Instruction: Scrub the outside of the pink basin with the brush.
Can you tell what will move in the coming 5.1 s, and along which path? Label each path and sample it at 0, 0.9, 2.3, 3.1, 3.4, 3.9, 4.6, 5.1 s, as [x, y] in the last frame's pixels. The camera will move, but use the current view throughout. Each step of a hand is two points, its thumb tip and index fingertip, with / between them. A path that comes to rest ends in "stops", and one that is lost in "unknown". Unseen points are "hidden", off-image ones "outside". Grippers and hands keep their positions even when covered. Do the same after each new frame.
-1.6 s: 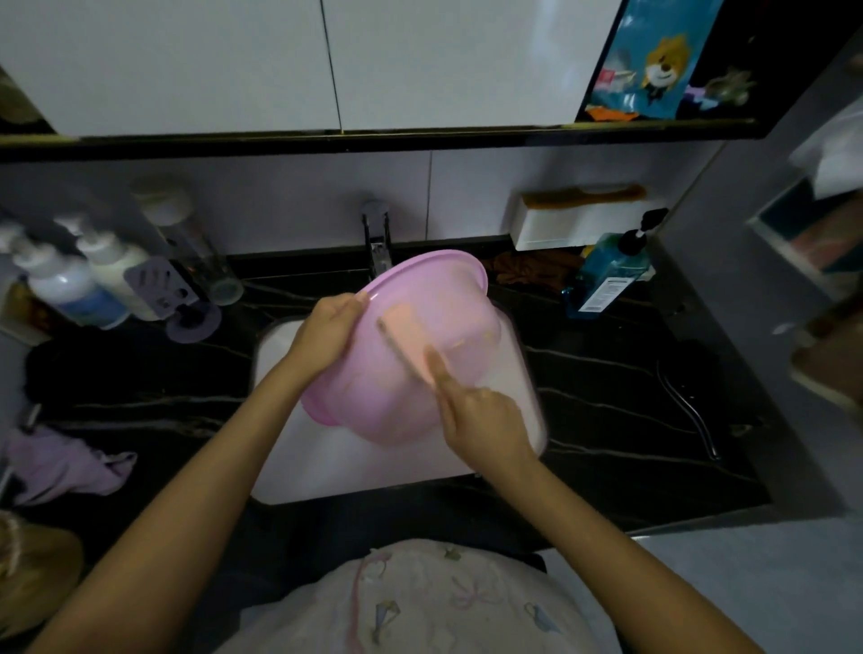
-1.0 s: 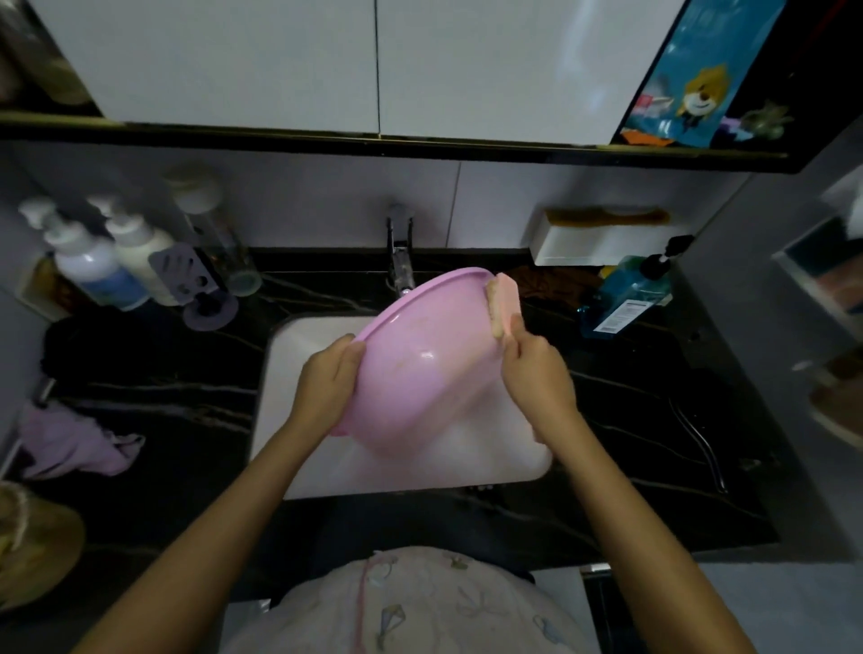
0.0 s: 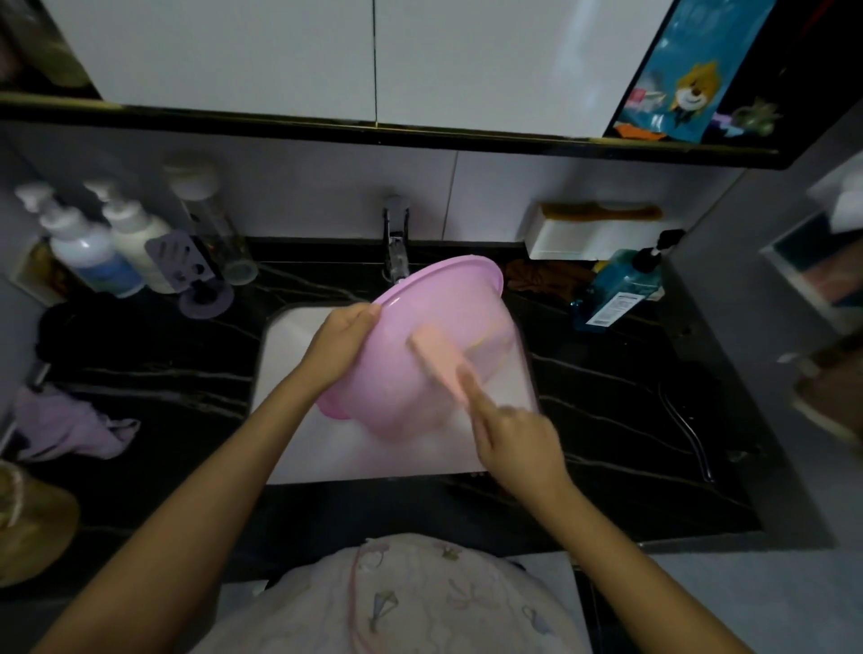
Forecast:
pink plastic basin: [418, 348] [412, 341] [407, 334] [409, 340] [416, 345] [410, 356] [414, 349] [401, 361]
peach scrub brush: [458, 380] [460, 398] [395, 434] [421, 422] [481, 384] [425, 380] [418, 399] [490, 331]
left hand: [380, 306]/[382, 329] [362, 302]/[352, 338] [348, 300]/[338, 329] [354, 308]/[343, 345] [366, 321]/[363, 355] [388, 307]/[383, 330] [403, 291]/[396, 314] [374, 318]/[361, 350]
right hand: [478, 416]/[470, 365] [464, 380]/[456, 381] [385, 425]/[404, 417] [419, 432]/[418, 416] [475, 365]/[475, 353] [431, 419]/[435, 361] [455, 454]/[423, 390] [485, 334]/[492, 298]

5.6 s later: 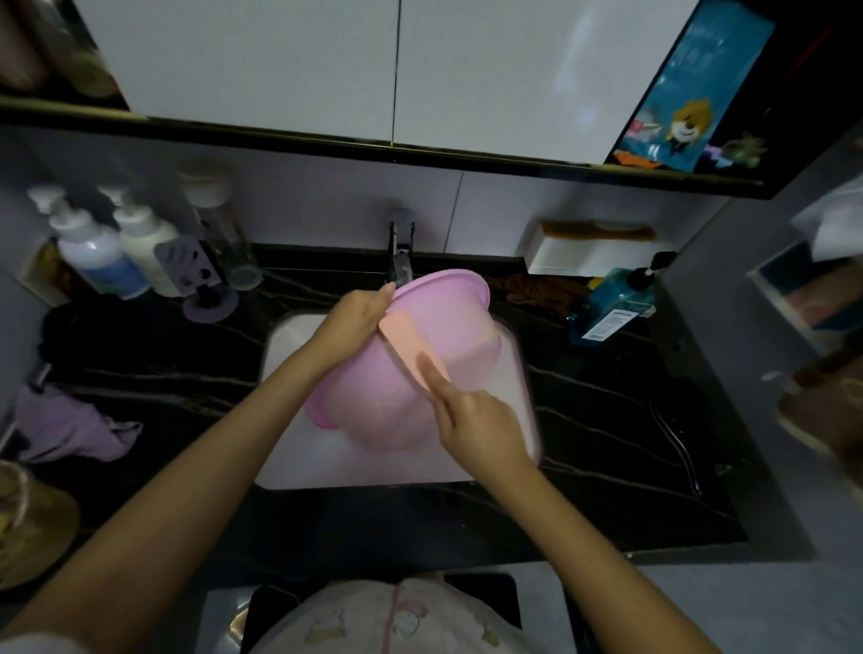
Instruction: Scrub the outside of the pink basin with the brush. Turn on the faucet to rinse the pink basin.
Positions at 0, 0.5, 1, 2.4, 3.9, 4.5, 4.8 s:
pink plastic basin: [405, 359] [399, 354] [408, 346] [406, 344] [430, 399] [379, 388] [387, 393]
peach scrub brush: [426, 367] [462, 364] [405, 419] [409, 413] [612, 435] [534, 410] [521, 415]
left hand: [392, 283]/[377, 322] [379, 272]/[382, 312] [382, 275]/[382, 315] [374, 286]/[364, 315] [422, 444]/[400, 420] [328, 510]/[343, 467] [400, 387]/[388, 377]
right hand: [435, 390]/[427, 340] [470, 393]/[466, 345] [439, 446]/[401, 403] [407, 426]/[416, 408] [593, 420]/[589, 393] [527, 407]/[508, 405] [511, 407]/[499, 409]

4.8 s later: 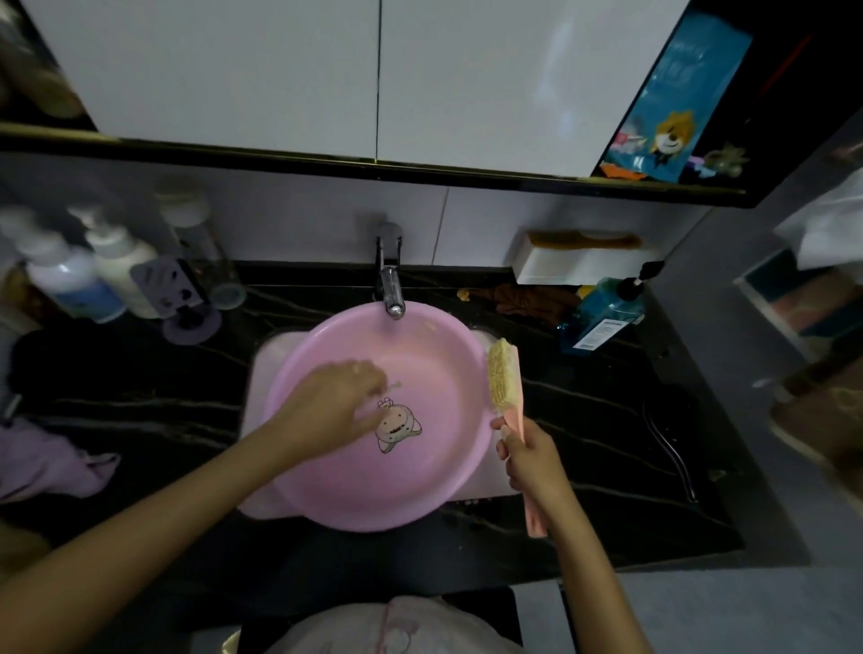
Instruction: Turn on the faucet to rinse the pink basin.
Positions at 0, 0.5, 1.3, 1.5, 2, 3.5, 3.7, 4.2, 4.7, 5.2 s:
pink plastic basin: [380, 415] [380, 415] [380, 415] [380, 415] [380, 415] [380, 415] [380, 415] [380, 415] [383, 408] [371, 390]
peach scrub brush: [516, 432] [501, 406] [485, 384] [484, 383] [480, 387] [496, 393] [493, 393] [485, 393] [465, 376] [427, 346]
left hand: [391, 409]/[379, 399] [385, 262]/[407, 277] [394, 250]/[401, 261] [397, 248]/[401, 255] [365, 257]/[379, 279] [411, 331]/[422, 342] [420, 324]/[420, 340] [390, 378]/[402, 348] [278, 401]/[264, 356] [262, 364]/[254, 295]
right hand: [506, 424]/[493, 426] [486, 394]/[476, 402] [477, 383]/[464, 380] [476, 381]/[464, 378] [475, 389]/[460, 386] [487, 390]/[477, 388] [484, 387]/[474, 392] [486, 390]/[468, 404] [466, 380]/[454, 354] [417, 353]/[421, 352]

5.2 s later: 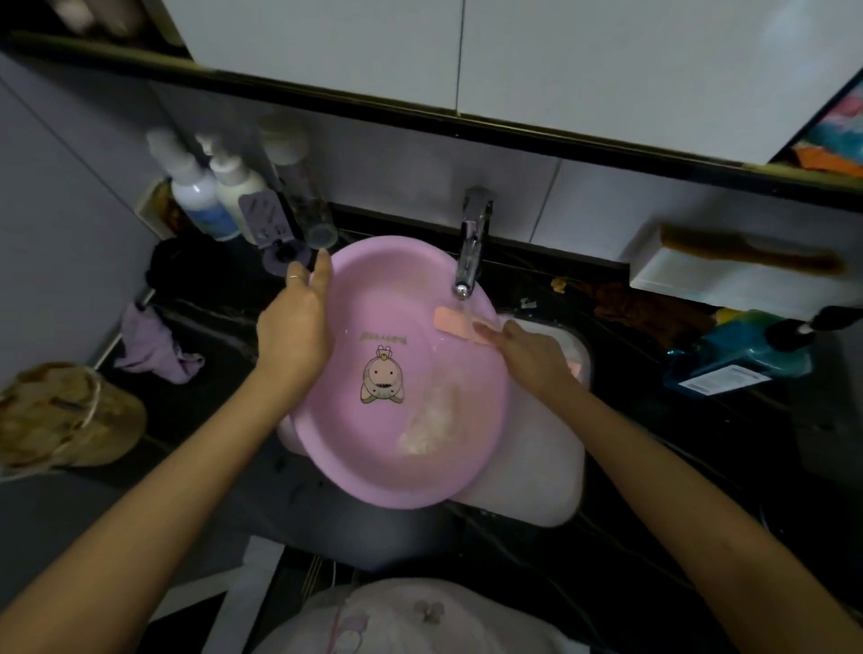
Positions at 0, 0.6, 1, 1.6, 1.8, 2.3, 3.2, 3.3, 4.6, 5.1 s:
pink plastic basin: [399, 372] [397, 383] [397, 381] [395, 381] [395, 381] [394, 382] [390, 385] [391, 386] [400, 391] [404, 388]
peach scrub brush: [491, 336] [484, 354] [479, 362] [493, 337] [482, 331] [481, 384] [468, 469] [456, 478] [462, 312] [487, 356]
left hand: [308, 316]/[315, 246] [313, 315]/[326, 244] [317, 312]/[328, 244] [316, 316]/[327, 246] [316, 314]/[327, 242] [317, 315]/[329, 245] [313, 308]/[326, 250] [313, 308]/[324, 251] [344, 291]/[359, 248] [348, 288]/[367, 247]
right hand: [476, 341]/[485, 340] [488, 360]/[475, 348] [464, 371]/[439, 345] [451, 342]/[465, 312] [478, 334]/[456, 299] [479, 389]/[461, 355] [463, 469]/[441, 457] [461, 479]/[433, 468] [463, 320]/[451, 303] [475, 355]/[489, 362]

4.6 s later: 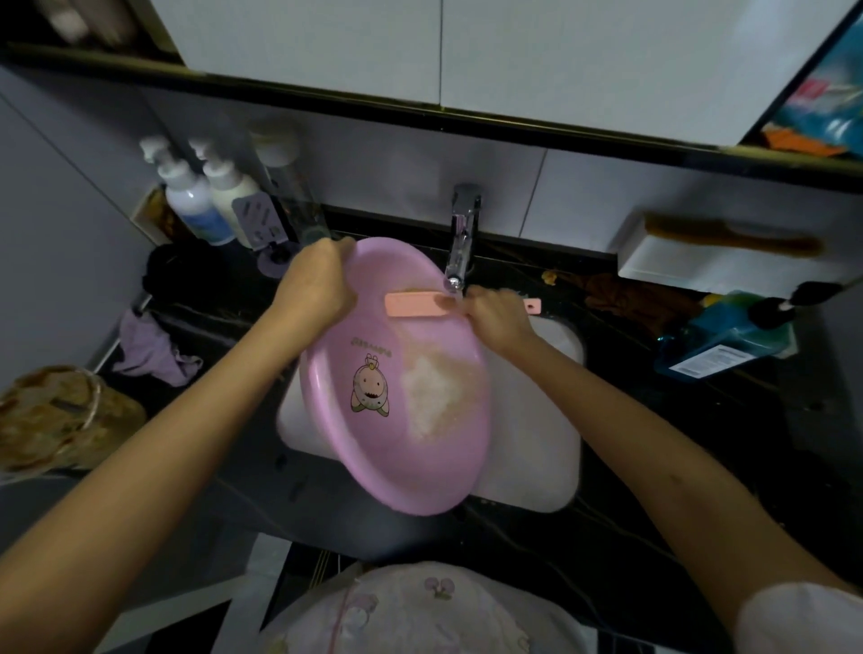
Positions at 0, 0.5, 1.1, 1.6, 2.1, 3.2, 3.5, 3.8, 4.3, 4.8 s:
peach scrub brush: [456, 305] [483, 348] [495, 363] [468, 458] [475, 392] [454, 331] [462, 330] [472, 330] [502, 350] [496, 355]
right hand: [457, 312]/[445, 297] [470, 346]/[484, 353] [483, 361]/[504, 366] [474, 462]/[445, 452] [472, 391]/[483, 402] [457, 333]/[455, 326] [446, 313]/[465, 325] [447, 338]/[468, 343] [498, 337]/[501, 369] [480, 358]/[486, 363]

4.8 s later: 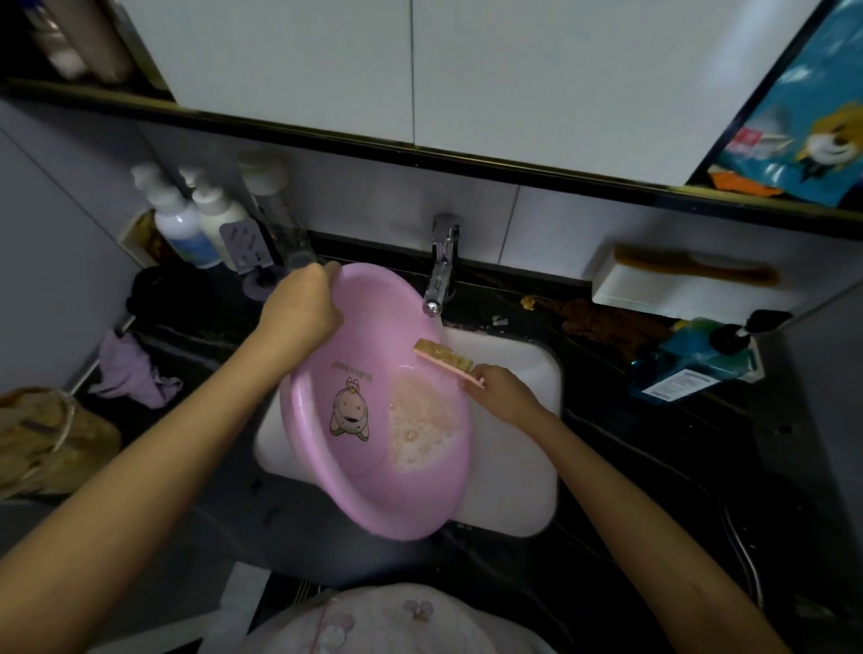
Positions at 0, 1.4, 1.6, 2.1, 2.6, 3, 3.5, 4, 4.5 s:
pink plastic basin: [379, 401] [347, 346] [342, 366] [382, 392] [382, 390] [389, 401] stops
peach scrub brush: [475, 378] [466, 420] [486, 412] [480, 373] [425, 481] [469, 359] [483, 390] [482, 392] [473, 369]
left hand: [321, 305]/[339, 275] [322, 280]/[341, 193] [278, 280]/[294, 213] [318, 306]/[341, 259] [317, 303]/[334, 253] [330, 303]/[350, 267] [340, 295]/[363, 267] [347, 290]/[371, 263] [343, 295]/[383, 278]
right hand: [459, 381]/[465, 386] [459, 411]/[458, 428] [476, 413]/[479, 412] [472, 378]/[465, 354] [446, 484]/[410, 474] [450, 362]/[458, 357] [457, 389]/[478, 397] [462, 394]/[473, 396] [454, 376]/[465, 372]

